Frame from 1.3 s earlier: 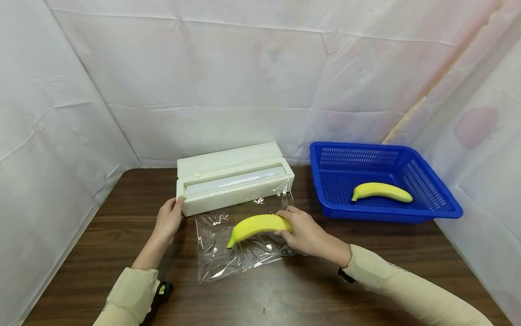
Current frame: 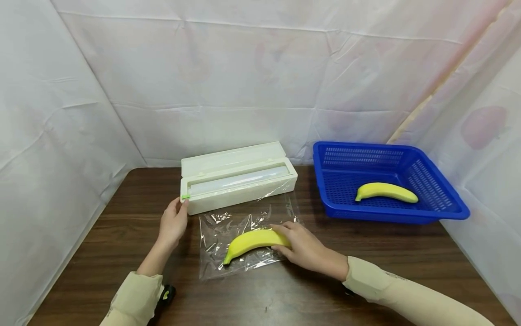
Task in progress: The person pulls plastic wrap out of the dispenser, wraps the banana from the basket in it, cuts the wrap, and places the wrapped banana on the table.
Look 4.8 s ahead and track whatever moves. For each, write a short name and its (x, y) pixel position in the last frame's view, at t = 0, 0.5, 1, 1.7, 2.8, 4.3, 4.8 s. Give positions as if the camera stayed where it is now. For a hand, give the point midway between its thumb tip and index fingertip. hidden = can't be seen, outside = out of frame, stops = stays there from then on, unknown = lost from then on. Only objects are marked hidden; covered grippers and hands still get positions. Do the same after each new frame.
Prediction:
left hand: (180, 199) (187, 214) (205, 237) (208, 291) (228, 249) (236, 249) (237, 253)
right hand: (271, 238) (290, 235) (303, 247) (308, 256) (291, 237) (280, 240) (281, 247)

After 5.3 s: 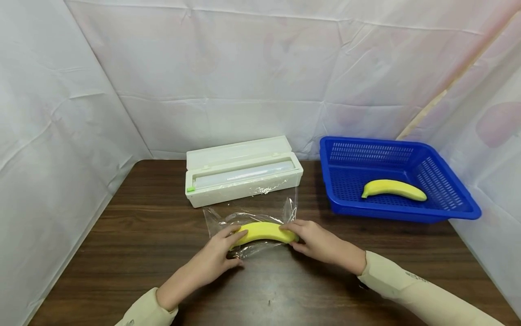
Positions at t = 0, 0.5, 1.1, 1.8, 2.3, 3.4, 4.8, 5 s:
left hand: (243, 248) (241, 241) (240, 237) (249, 247) (243, 242) (241, 240) (239, 221) (238, 220)
right hand: (285, 237) (286, 232) (285, 227) (281, 225) (281, 224) (280, 220) stops

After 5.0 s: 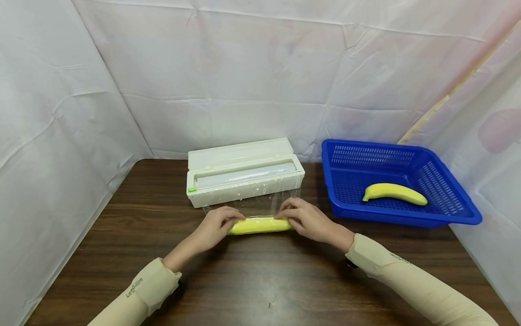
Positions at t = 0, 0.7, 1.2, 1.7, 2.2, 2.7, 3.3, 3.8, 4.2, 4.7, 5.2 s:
yellow banana: (260, 225) (260, 222) (261, 219) (259, 218) (258, 215) (256, 213) (255, 212) (254, 212) (254, 210) (253, 210) (245, 210)
clear plastic wrap sheet: (257, 215) (258, 213) (259, 211) (258, 210) (258, 209) (255, 209) (254, 210) (253, 210) (252, 209) (250, 210) (235, 210)
left hand: (239, 221) (242, 228) (240, 223) (237, 218) (235, 216) (233, 211) (230, 208) (229, 207) (228, 207) (221, 205) (196, 190)
right hand: (280, 220) (276, 225) (276, 219) (279, 212) (277, 208) (277, 204) (278, 200) (279, 201) (279, 201) (279, 196) (255, 185)

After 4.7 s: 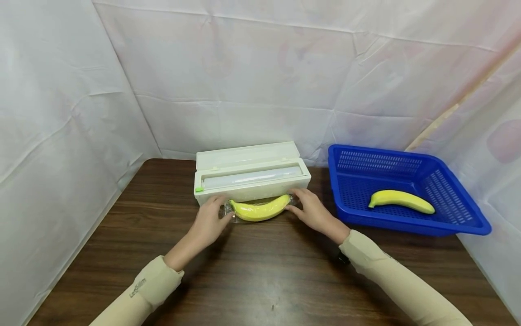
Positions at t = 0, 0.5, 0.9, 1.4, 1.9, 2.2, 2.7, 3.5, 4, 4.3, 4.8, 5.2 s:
clear plastic wrap sheet: (258, 211) (244, 212) stops
green slide cutter: (199, 189) (199, 189) (199, 189) (199, 189) (199, 189) (199, 189) (200, 190) (204, 189) (206, 189) (207, 189) (209, 188) (222, 186)
left hand: (227, 206) (204, 190) (199, 189) stops
right hand: (285, 199) (262, 187) (229, 185) (207, 187) (204, 186) (203, 188) (202, 191) (206, 191) (208, 191) (208, 191) (212, 190) (223, 188)

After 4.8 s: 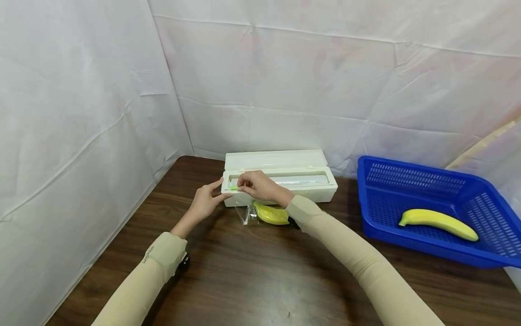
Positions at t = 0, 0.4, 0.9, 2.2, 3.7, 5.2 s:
green slide cutter: (234, 188) (246, 187) (248, 187) (258, 186) (277, 186) (277, 186)
right hand: (237, 190) (247, 189) (250, 190) (260, 189) (279, 188) (278, 189)

